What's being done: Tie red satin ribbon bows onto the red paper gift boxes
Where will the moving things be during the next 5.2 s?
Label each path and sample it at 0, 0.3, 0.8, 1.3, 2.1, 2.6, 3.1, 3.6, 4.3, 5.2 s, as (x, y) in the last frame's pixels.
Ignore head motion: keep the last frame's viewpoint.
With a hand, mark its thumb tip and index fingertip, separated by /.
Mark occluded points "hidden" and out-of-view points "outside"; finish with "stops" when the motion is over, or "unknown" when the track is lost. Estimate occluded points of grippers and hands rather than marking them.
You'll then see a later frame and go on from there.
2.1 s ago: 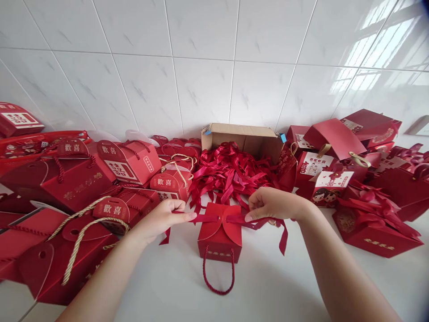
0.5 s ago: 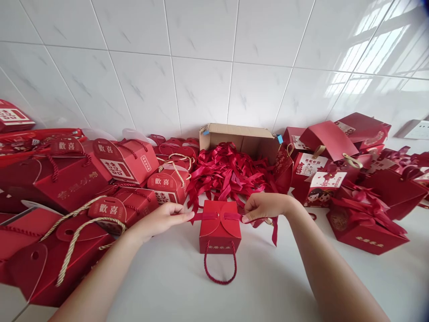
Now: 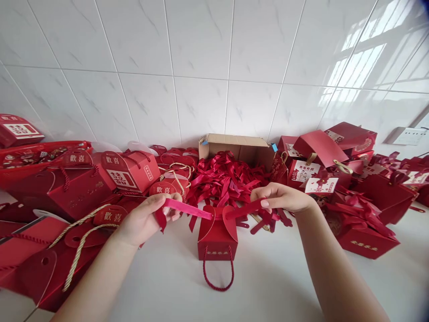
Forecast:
small red gift box with cord handle: (218, 235) (218, 236) (216, 237) (210, 237) (208, 232) (208, 232) (209, 243) (209, 234) (212, 240) (212, 240)
red satin ribbon: (228, 214) (232, 211) (242, 179) (226, 174) (224, 176) (227, 176) (229, 181) (229, 177) (216, 179) (213, 188)
left hand: (169, 194)/(164, 215) (163, 170)/(167, 189) (191, 148)/(204, 150) (195, 154)/(194, 157) (198, 152)/(179, 158) (199, 151)/(186, 145) (192, 148)/(187, 140) (197, 150)/(191, 145) (221, 176)/(210, 158) (216, 184)/(218, 175)
right hand: (261, 205)/(271, 214) (269, 186)/(267, 200) (275, 161)/(250, 158) (236, 167)/(229, 157) (238, 167)/(231, 155) (241, 166)/(234, 152) (245, 163)/(240, 149) (243, 165)/(237, 152) (227, 176)/(230, 162) (224, 181)/(217, 185)

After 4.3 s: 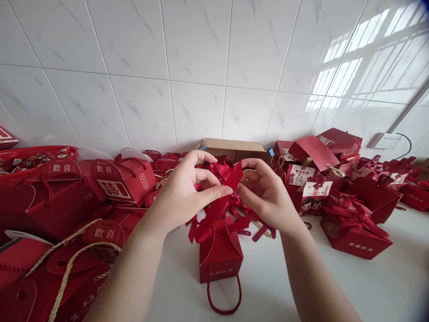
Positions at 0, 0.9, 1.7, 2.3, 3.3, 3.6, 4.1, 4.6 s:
small red gift box with cord handle: (221, 253) (221, 253) (221, 253) (225, 268) (223, 259) (223, 261) (223, 258) (222, 255)
red satin ribbon: (225, 190) (221, 198) (225, 198) (227, 217) (222, 236) stops
left hand: (230, 187)/(217, 167) (224, 194)/(224, 184) (226, 187)/(225, 167) (179, 212)/(173, 212) (190, 237)/(190, 232) (215, 238)/(215, 229) (215, 239)/(203, 226) (218, 243)/(215, 240)
right hand: (237, 186)/(238, 171) (233, 191)/(226, 195) (239, 190)/(224, 190) (276, 210)/(274, 217) (260, 233)/(254, 217) (226, 254)/(217, 219) (236, 239)/(234, 220) (241, 240)/(249, 251)

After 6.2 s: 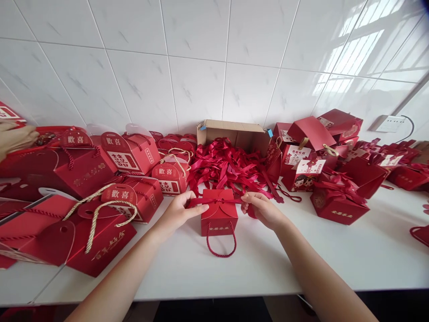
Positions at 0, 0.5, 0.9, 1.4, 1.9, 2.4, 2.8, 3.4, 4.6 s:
small red gift box with cord handle: (219, 214) (220, 215) (225, 219) (227, 220) stops
red satin ribbon: (219, 201) (220, 201) (228, 203) (241, 194) (241, 196) (244, 194) (241, 199) (231, 196) (224, 203)
left hand: (209, 205)/(199, 206) (209, 207)/(203, 193) (213, 209)/(209, 194) (223, 205)/(222, 193) (242, 194)/(245, 187) (245, 197)/(246, 195) (241, 207)/(242, 193) (229, 196)/(232, 186) (216, 202)/(205, 210)
right hand: (241, 196)/(246, 208) (240, 199)/(245, 205) (246, 198)/(248, 208) (250, 195)/(240, 196) (251, 196)/(245, 200) (259, 189)/(250, 189) (251, 199)/(262, 211) (231, 202)/(228, 205) (233, 200)/(231, 207)

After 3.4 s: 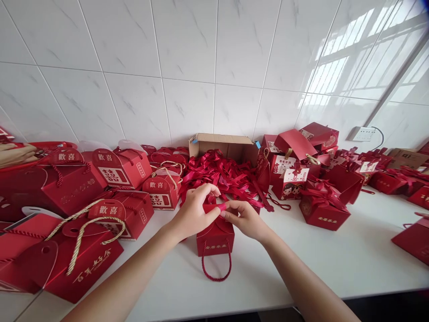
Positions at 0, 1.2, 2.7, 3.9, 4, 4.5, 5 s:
small red gift box with cord handle: (215, 234) (218, 235) (217, 234) (214, 236) (215, 236) (208, 246) (209, 252)
red satin ribbon: (220, 207) (214, 215) (215, 213) (214, 211) (216, 210) (215, 224) (209, 238)
left hand: (218, 208)/(220, 198) (206, 214)/(194, 223) (217, 216)/(214, 216) (215, 209)/(211, 202) (215, 209)/(211, 201) (212, 220)/(213, 219) (207, 227)/(208, 229)
right hand: (219, 214)/(218, 217) (222, 212)/(221, 219) (221, 211)/(222, 208) (216, 215)/(214, 226) (216, 214)/(213, 225) (218, 219)/(214, 223) (222, 233)/(221, 220)

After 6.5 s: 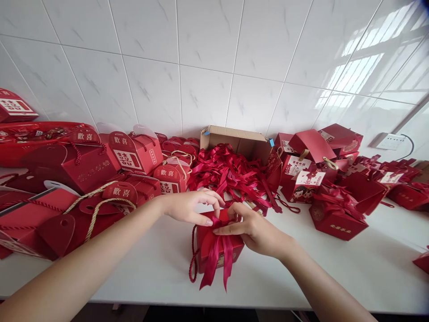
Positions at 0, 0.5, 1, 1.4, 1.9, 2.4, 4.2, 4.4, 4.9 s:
red satin ribbon: (220, 238) (220, 237) (220, 237) (220, 236) (219, 236) (220, 237) (222, 233) (222, 232) (225, 230)
left hand: (212, 226)/(216, 222) (217, 219)/(216, 221) (222, 217)/(217, 221) (214, 225)/(213, 225) (214, 220)/(212, 224) (222, 220)/(211, 222) (228, 223)/(207, 219) stops
right hand: (233, 228)/(213, 234) (233, 228)/(214, 235) (231, 229)/(213, 235) (229, 231)/(213, 236) (230, 229)/(212, 236) (230, 231)/(213, 236) (235, 228)/(221, 237) (238, 222)/(238, 223) (239, 217)/(249, 219)

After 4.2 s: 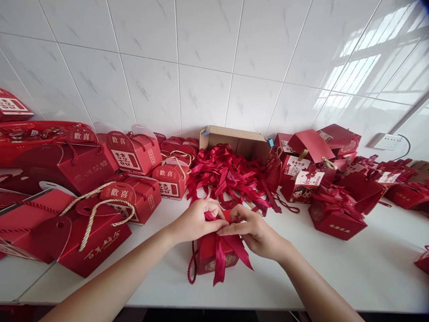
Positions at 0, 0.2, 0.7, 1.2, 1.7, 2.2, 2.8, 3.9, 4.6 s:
red satin ribbon: (222, 234) (222, 233) (225, 231) (227, 230) (228, 228) (219, 232) (221, 235) stops
left hand: (228, 223)/(207, 220) (229, 223)/(209, 222) (230, 223)/(209, 221) (227, 226)/(207, 223) (228, 221)/(209, 223) (228, 222)/(214, 228) (228, 228)/(212, 228) (225, 232)/(207, 226) (227, 236)/(211, 228)
right hand: (235, 229)/(221, 239) (238, 222)/(238, 224) (239, 217)/(249, 220) (241, 211)/(252, 214) (245, 246)/(243, 246) (217, 253)/(214, 261) (243, 259)/(241, 241) (248, 223)/(243, 220) (239, 231)/(231, 221)

